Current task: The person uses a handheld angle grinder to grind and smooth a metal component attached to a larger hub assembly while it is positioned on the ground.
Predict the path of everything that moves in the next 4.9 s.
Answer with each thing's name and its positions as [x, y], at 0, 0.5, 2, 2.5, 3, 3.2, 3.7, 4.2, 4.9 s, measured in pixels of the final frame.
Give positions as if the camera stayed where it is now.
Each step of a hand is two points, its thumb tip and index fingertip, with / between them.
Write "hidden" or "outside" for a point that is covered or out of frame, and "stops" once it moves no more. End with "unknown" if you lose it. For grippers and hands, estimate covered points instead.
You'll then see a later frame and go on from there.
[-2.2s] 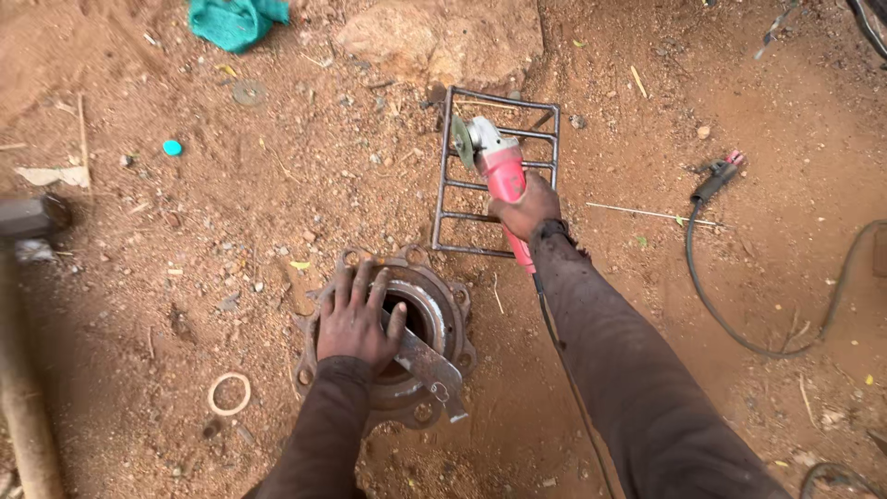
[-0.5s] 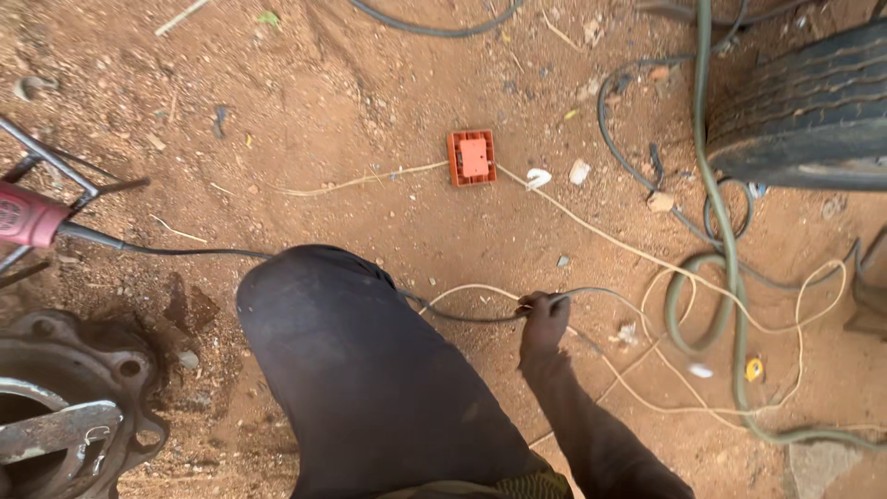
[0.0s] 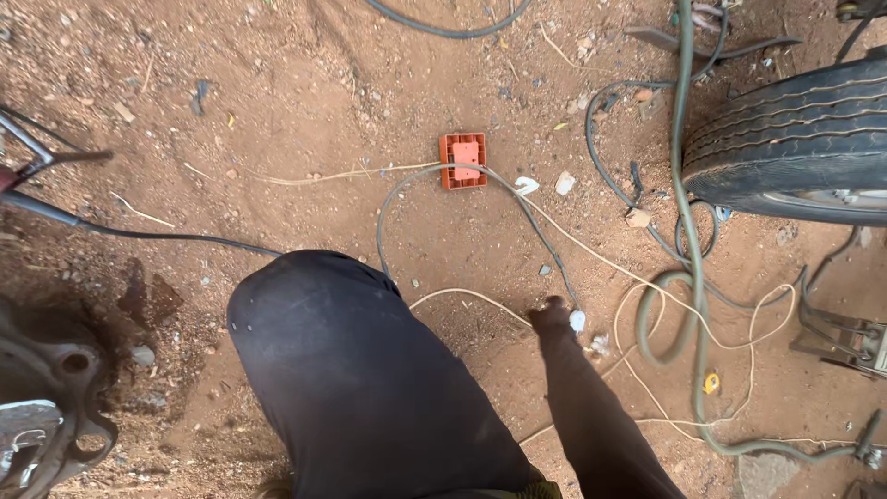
red angle grinder: [6, 179] [6, 179] [6, 179] [6, 179] [6, 179] [6, 179] [6, 179] outside [412, 213]
bent flat metal bracket: [17, 427] [17, 427] [17, 427] [17, 427] [17, 427] [17, 427] [17, 427] outside outside
white power plug with cord: [577, 320] [619, 372] [471, 203] [434, 185] [438, 185] [439, 182] [383, 240] [258, 371] hidden
right hand: [526, 306]/[558, 296] [568, 311]/[599, 315] [474, 193]/[476, 183] [437, 169]/[448, 173] [435, 174]/[458, 184] [435, 174]/[461, 183] [252, 146]/[277, 116] outside [278, 424]/[257, 306]

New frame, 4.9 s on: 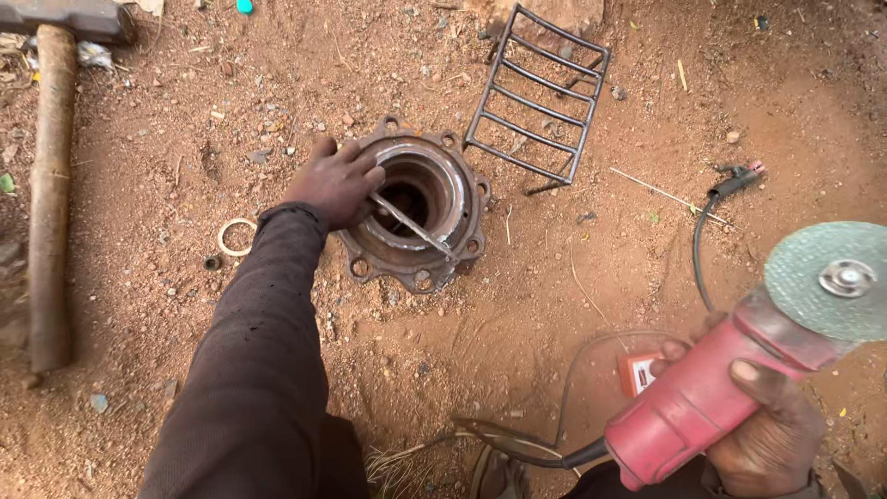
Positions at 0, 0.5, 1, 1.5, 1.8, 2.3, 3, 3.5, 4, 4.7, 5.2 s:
red angle grinder: [735, 371] [698, 370] [693, 378] [690, 365] [676, 353] [689, 338] [644, 313] [568, 307] [552, 296] [544, 287] [541, 265]
bent flat metal bracket: [395, 215] [407, 254] [388, 219] [409, 209] [421, 218] [399, 208] [399, 208] [410, 200] [407, 203] [381, 208] [383, 214]
left hand: [381, 214]/[374, 182] [393, 266]/[405, 234] [385, 207]/[397, 204] [387, 214]/[403, 187] [404, 210]/[415, 193] [617, 464]/[612, 408] [427, 295]/[410, 286] [396, 183]/[398, 171] [390, 192]/[408, 181] [377, 235]/[368, 181] [377, 253]/[372, 187]
right hand: [744, 368]/[726, 325] [699, 368]/[683, 318] [687, 376]/[673, 328] [686, 365]/[674, 315] [668, 360]/[650, 304] [704, 342]/[675, 286] [633, 303]/[628, 286] [542, 311]/[552, 283] [538, 320]/[554, 271] [537, 313]/[548, 263] [534, 291]/[552, 243]

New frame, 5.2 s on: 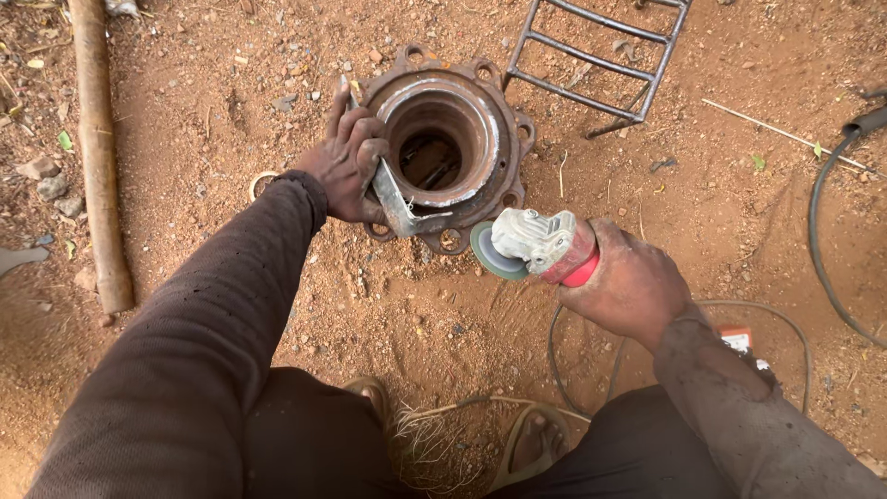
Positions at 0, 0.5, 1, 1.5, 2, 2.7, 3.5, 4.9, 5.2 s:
red angle grinder: [575, 258] [569, 261] [578, 266] [570, 252] [585, 217] [575, 218] [572, 229] [550, 242] [623, 222]
left hand: [385, 221]/[380, 141] [376, 241]/[387, 142] [394, 204]/[386, 151] [396, 209]/[391, 167] [396, 211]/[391, 158] [400, 212]/[391, 163] [405, 212]/[397, 160] [416, 213]/[407, 158] [412, 208]/[406, 155]
right hand: [561, 292]/[595, 231] [555, 295]/[581, 238] [562, 302]/[583, 233] [552, 293]/[571, 232] [562, 252]/[586, 193] [553, 255]/[576, 199] [549, 261]/[561, 203] [534, 270]/[546, 210] [591, 261]/[606, 198]

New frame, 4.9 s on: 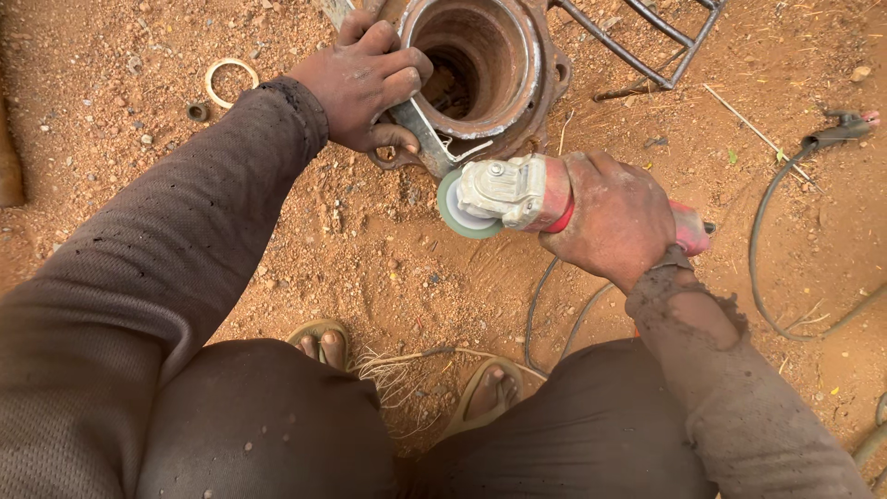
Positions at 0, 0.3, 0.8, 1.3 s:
red angle grinder: [565, 202] [646, 189] [664, 216] [659, 260]
bent flat metal bracket: [405, 111] [403, 105] [370, 89] hidden
left hand: [411, 152]/[406, 83] [406, 146]/[405, 80] [408, 125]/[409, 76] unknown
right hand: [542, 231]/[566, 167] [605, 228]/[630, 161] [629, 241]/[655, 204] [640, 267]/[675, 225]

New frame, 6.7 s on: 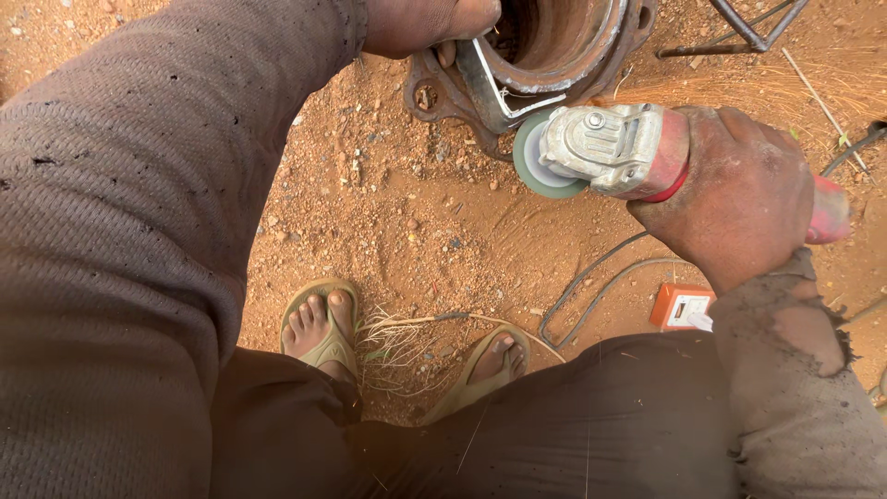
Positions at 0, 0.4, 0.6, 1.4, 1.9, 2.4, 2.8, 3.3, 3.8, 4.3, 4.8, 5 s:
red angle grinder: [672, 164] [677, 170] [682, 167] [717, 163] [687, 178] [673, 182] [675, 178] [658, 182] [680, 250] [646, 220] [652, 236] [644, 251]
bent flat metal bracket: [474, 69] [477, 74] [475, 71] [472, 68] [467, 70] [475, 65] [470, 65] [472, 60] [448, 62] [469, 45] [447, 38] [447, 59]
left hand: [471, 3]/[439, 26] [461, 33]/[450, 40] [443, 31]/[463, 27] [439, 43]/[470, 31] [422, 44]/[472, 41] [439, 40]/[479, 41] [440, 42]/[478, 39] [437, 34]/[483, 32] [451, 53]/[451, 56] [467, 40]/[492, 3] [440, 71]/[471, 21] [443, 123]/[466, 48]
right hand: [630, 181]/[678, 140] [630, 181]/[679, 134] [633, 184]/[684, 139] [667, 184]/[717, 147] [636, 198]/[677, 149] [627, 193]/[658, 154] [628, 199]/[654, 152] [614, 199]/[647, 155] [641, 287]/[682, 221] [596, 251]/[650, 199] [618, 269]/[660, 207] [616, 275]/[644, 222]

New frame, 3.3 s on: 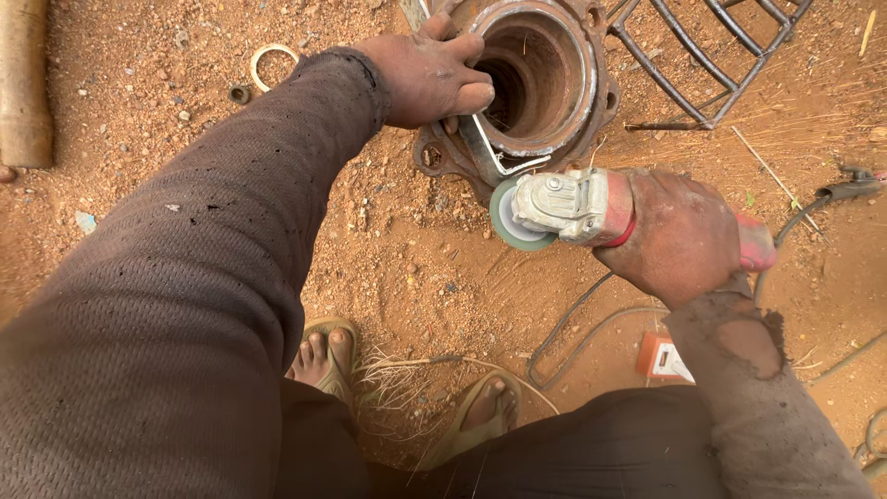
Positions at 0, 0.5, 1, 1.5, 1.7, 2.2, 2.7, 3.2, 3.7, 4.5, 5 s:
red angle grinder: [626, 215] [652, 273] [620, 248] [627, 261] [622, 275] [619, 281] [610, 264] [599, 260] [595, 259] [599, 241] [598, 235]
bent flat metal bracket: [463, 119] [443, 121] [460, 108] [441, 103] [442, 120] [446, 105] [426, 102] [432, 100] stops
left hand: [433, 100]/[471, 97] [445, 114]/[445, 117] [458, 105]/[478, 76] [436, 129]/[461, 89] [441, 172]/[457, 110] [448, 114]/[461, 105] [431, 108]/[473, 73] [435, 119]/[472, 79] [453, 123]/[473, 102] [454, 125]/[469, 109] [454, 127]/[470, 109]
right hand: [591, 231]/[615, 193] [622, 307]/[651, 248] [580, 277]/[622, 230] [600, 292]/[631, 237] [599, 298]/[619, 250] [594, 305]/[597, 261] [584, 294]/[624, 245] [575, 260]/[591, 219] [576, 270]/[588, 209] [591, 258]/[586, 188] [578, 257]/[583, 185]

